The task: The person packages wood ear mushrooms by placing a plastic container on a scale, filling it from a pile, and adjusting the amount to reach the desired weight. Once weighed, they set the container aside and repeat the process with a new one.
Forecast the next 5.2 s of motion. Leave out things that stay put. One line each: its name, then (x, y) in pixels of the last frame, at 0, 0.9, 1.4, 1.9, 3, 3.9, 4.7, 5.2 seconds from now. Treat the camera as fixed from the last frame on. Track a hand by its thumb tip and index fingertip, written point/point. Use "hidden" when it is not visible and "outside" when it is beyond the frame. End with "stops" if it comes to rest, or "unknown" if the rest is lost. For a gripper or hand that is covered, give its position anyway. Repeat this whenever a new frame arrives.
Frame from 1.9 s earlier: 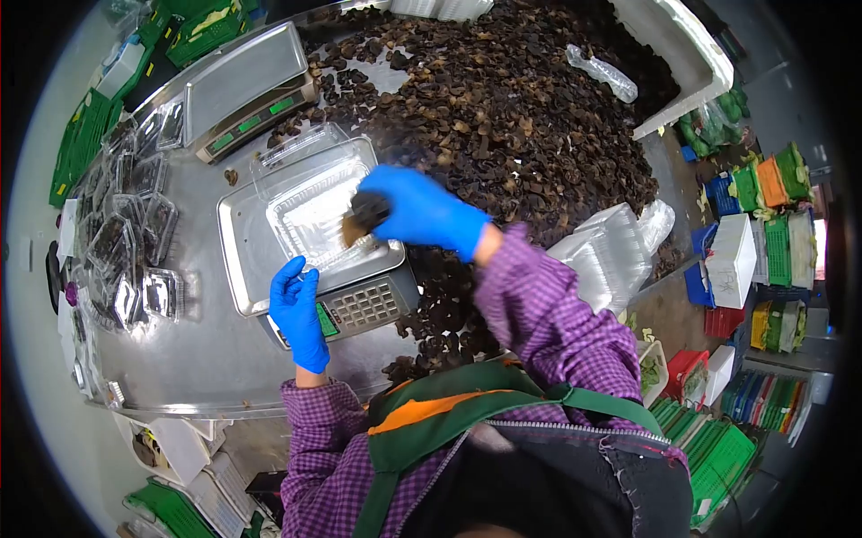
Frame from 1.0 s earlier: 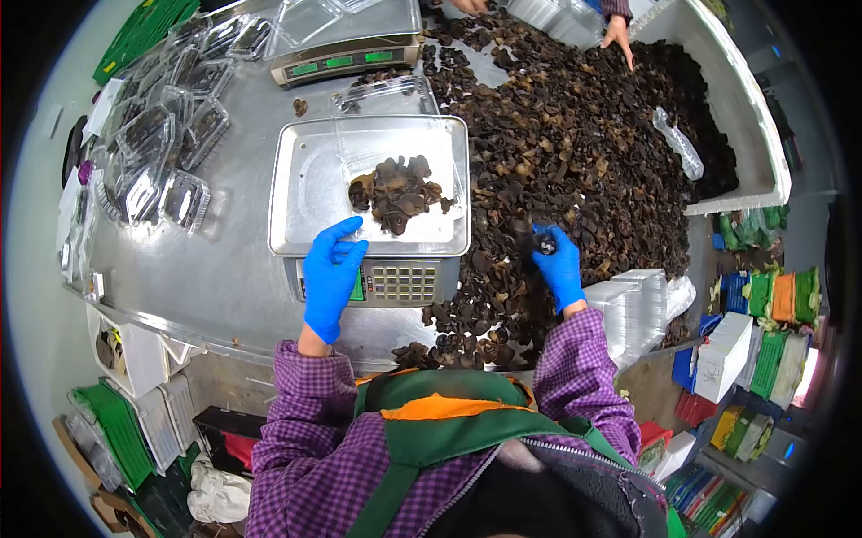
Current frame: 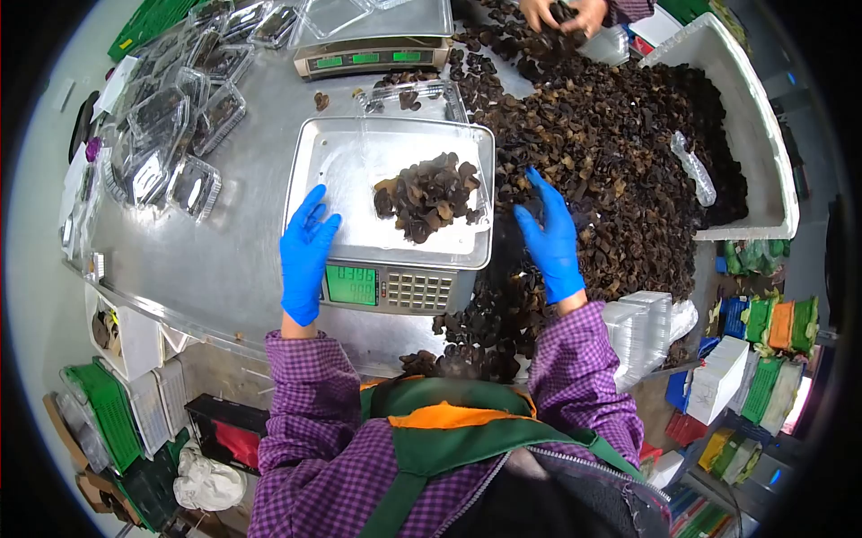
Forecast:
clear plastic clamshell container: (426, 188) (420, 195) (426, 184) (420, 179) (426, 190) (418, 208) (331, 192) hidden
clear plastic clamshell container: hidden hidden hidden hidden hidden (616, 334) (514, 180) (376, 197)
left hand: (338, 220)/(322, 191) (402, 237)/(357, 174) (416, 226)/(373, 159) (374, 146)/(357, 131) (388, 241)/(369, 194) (335, 214)/(329, 184) (302, 177)/(300, 166) (231, 134)/(228, 113)
right hand: (515, 214)/(533, 176) (532, 279)/(544, 247) (473, 148)/(468, 115) (407, 105)/(407, 94) (482, 206)/(478, 214) (602, 353)/(609, 341) (510, 273)/(503, 262) (411, 267)/(390, 216)

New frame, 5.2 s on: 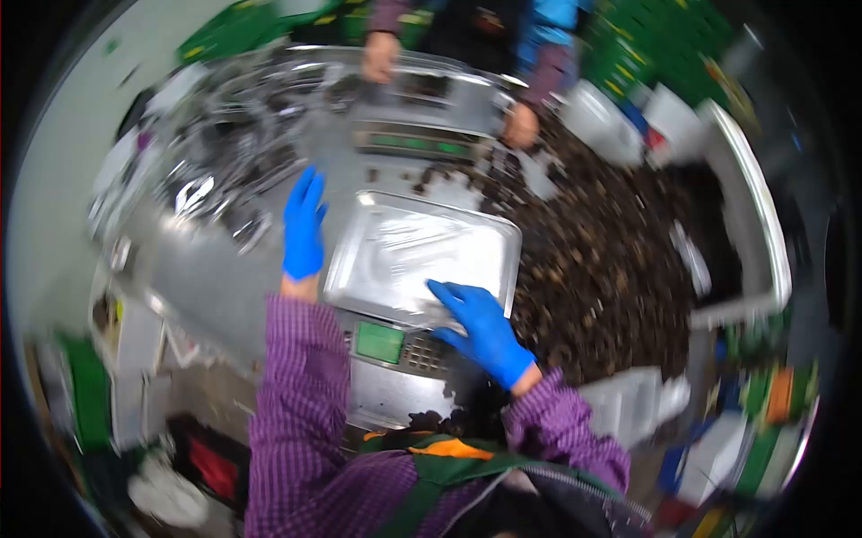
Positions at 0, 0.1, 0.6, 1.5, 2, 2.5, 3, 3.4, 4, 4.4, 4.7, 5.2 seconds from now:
clear plastic clamshell container: (420, 269) (417, 300) (429, 284) (446, 290) (442, 270) (450, 285) (450, 285) (455, 277) (444, 244) (443, 248) (443, 248) (447, 240)
handful of wood ear mushrooms: hidden hidden hidden (595, 278) (452, 265) (456, 287) (456, 287) (456, 285) (451, 246) stops
left hand: (311, 187)/(307, 167) (355, 218)/(346, 196) (399, 271)/(385, 240) (417, 267)/(411, 236) (412, 249)/(412, 222) (376, 289)/(374, 269) (372, 264)/(369, 242) (421, 242)/(418, 224) (378, 217)/(369, 199) (358, 224)/(361, 211) (388, 211)/(386, 200) (380, 184)/(395, 177)
right hand: (443, 329)/(435, 285) (454, 328)/(456, 276) (620, 271)/(640, 276) (587, 285)/(588, 269) (442, 291)/(460, 247) (545, 317)/(562, 294) (560, 318)/(564, 303) (548, 321)/(553, 306) (557, 312)/(559, 299) (535, 282)/(537, 266) (512, 277)/(514, 260) (491, 262)/(494, 229)

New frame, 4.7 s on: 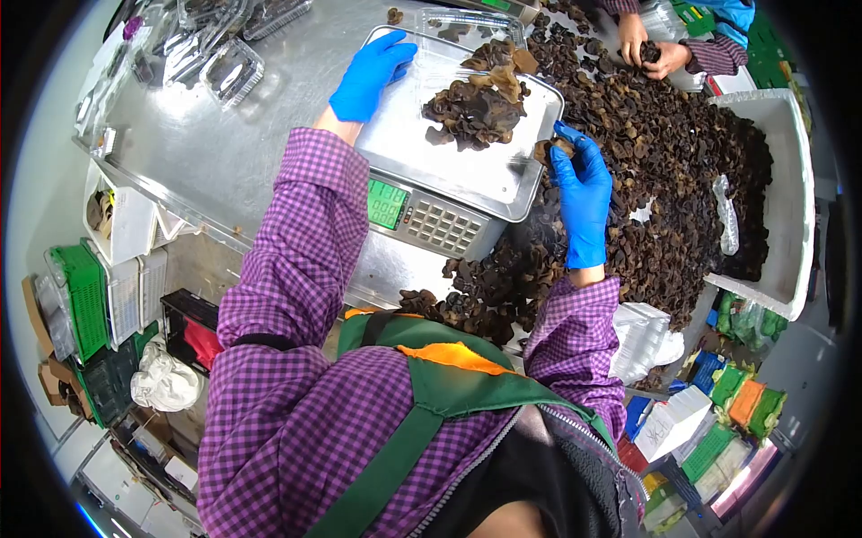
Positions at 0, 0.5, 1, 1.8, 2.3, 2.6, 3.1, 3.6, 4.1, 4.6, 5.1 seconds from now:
clear plastic clamshell container: (471, 97) (480, 88) (482, 106) (483, 108) (466, 107) (467, 108) (464, 112) (458, 122) stops
handful of wood ear mushrooms: (480, 100) (483, 96) (479, 111) (481, 108) (465, 115) (464, 119) (462, 132) (456, 140) stops
left hand: (409, 47)/(407, 37) (402, 11)/(423, 10) (421, 43)/(436, 37) (421, 94)/(412, 66) (393, 56)/(413, 48) (370, 51)/(396, 50) (491, 124)/(510, 88) (454, 159)/(465, 105) (293, 93)/(293, 73) (376, 84)/(381, 50) (443, 52)/(446, 25)
right hand: (556, 150)/(561, 131) (531, 127)/(542, 90) (565, 140)/(561, 129) (545, 118)/(560, 95) (505, 126)/(539, 98) (528, 128)/(535, 110) (504, 128)/(503, 117) (474, 155)/(477, 129) (551, 116)/(547, 102) (509, 73)/(507, 57) (471, 65)/(467, 60)

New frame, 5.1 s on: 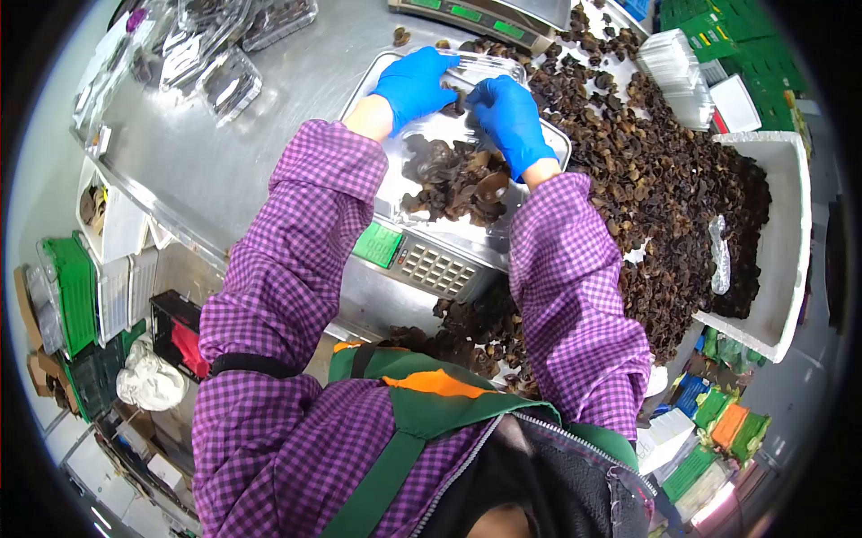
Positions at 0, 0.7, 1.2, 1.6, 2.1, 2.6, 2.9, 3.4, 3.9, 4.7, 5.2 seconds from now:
clear plastic clamshell container: (458, 164) (459, 163) (460, 169) (464, 177) (461, 187) (465, 176) (465, 176) (465, 176) (443, 163) (178, 125) (178, 125)
clear plastic clamshell container: hidden hidden hidden hidden hidden hidden hidden (600, 383) (664, 296) (458, 146) (475, 163)
left hand: (450, 88)/(456, 57) (467, 115)/(464, 102) (399, 101)/(393, 82) (401, 88)/(417, 75) (398, 210)/(394, 156) (366, 206)/(365, 170) (373, 186)/(376, 155) (412, 148)/(400, 115) (397, 127)/(404, 112) (401, 148)/(383, 107) (442, 189)/(422, 131)
right hand: (479, 104)/(475, 98) (591, 257)/(599, 244) (549, 245)/(548, 228) (544, 221)/(509, 223) (511, 227)/(511, 220) (605, 333)/(629, 318) (592, 379)/(608, 363) (585, 386)/(592, 383) (602, 334)/(615, 325) (628, 243)/(663, 238) (577, 219)/(604, 199)

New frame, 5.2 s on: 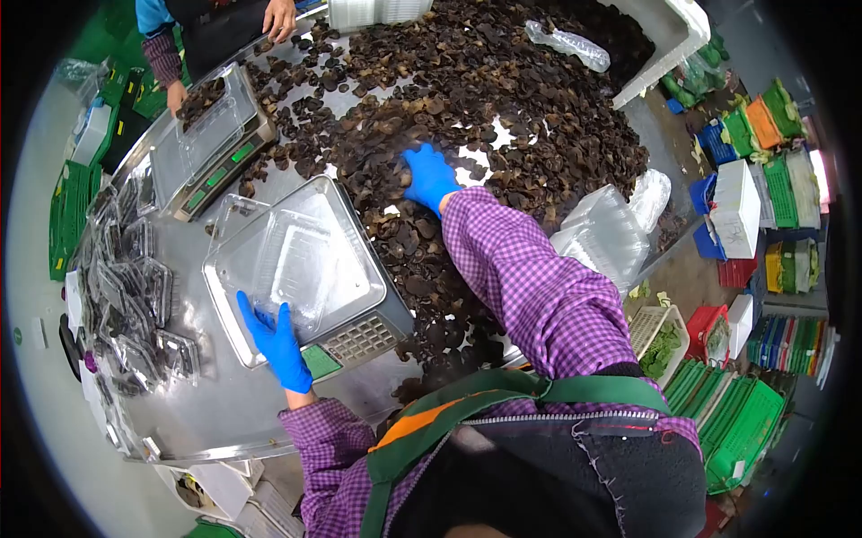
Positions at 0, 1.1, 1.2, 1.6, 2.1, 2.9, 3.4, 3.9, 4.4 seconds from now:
clear plastic clamshell container: (290, 266) (300, 265) (301, 267) (299, 268) (289, 282) (290, 283) (292, 285) (294, 277) (293, 273)
handful of wood ear mushrooms: (408, 164) (302, 281) (302, 281) (302, 281) (302, 281) hidden hidden hidden hidden
handful of wood ear mushrooms: hidden hidden hidden (429, 222) (316, 261) hidden hidden hidden hidden
left hand: (283, 308)/(241, 293) (281, 309)/(261, 284) (282, 307)/(261, 285) (291, 306)/(259, 289) (314, 308)/(257, 290) (293, 318)/(253, 303) (245, 338)/(224, 325) (319, 293)/(250, 273) (317, 303)/(253, 279)
right hand: (407, 194)/(408, 155) (350, 252)/(322, 196) (390, 229)/(381, 178) (425, 238)/(423, 215) (321, 280)/(304, 248) (302, 228)/(296, 202) (439, 253)/(433, 240) (426, 275)/(425, 246) (341, 250)/(323, 225)

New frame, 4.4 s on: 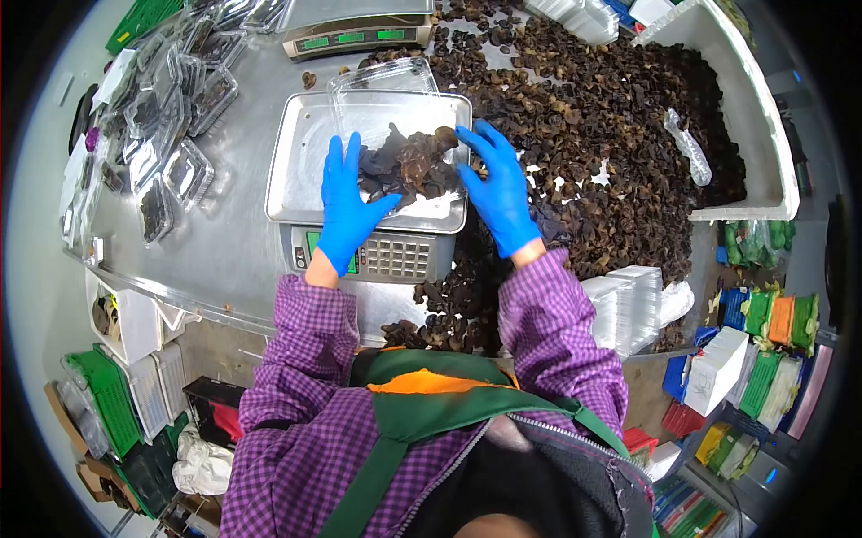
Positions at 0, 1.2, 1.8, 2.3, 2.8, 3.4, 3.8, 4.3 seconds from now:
clear plastic clamshell container: (401, 155) (389, 154) (400, 171) (399, 168) (394, 165) (394, 165) (397, 178) (186, 142)
clear plastic clamshell container: hidden hidden hidden hidden hidden (678, 281) (490, 108) (417, 113)
left hand: (394, 198)/(356, 134) (315, 124)/(328, 108) (356, 213)/(331, 168) (351, 211)/(330, 167) (289, 190)/(281, 164) (348, 134)/(321, 112) (364, 169)/(357, 149) (166, 187)/(158, 172)
right hand: (460, 166)/(462, 135) (399, 215)/(396, 195) (463, 186)/(459, 180) (499, 218)/(507, 194) (585, 323)/(604, 296) (649, 325)/(662, 319) (482, 191)/(473, 170) (415, 194)/(405, 166)

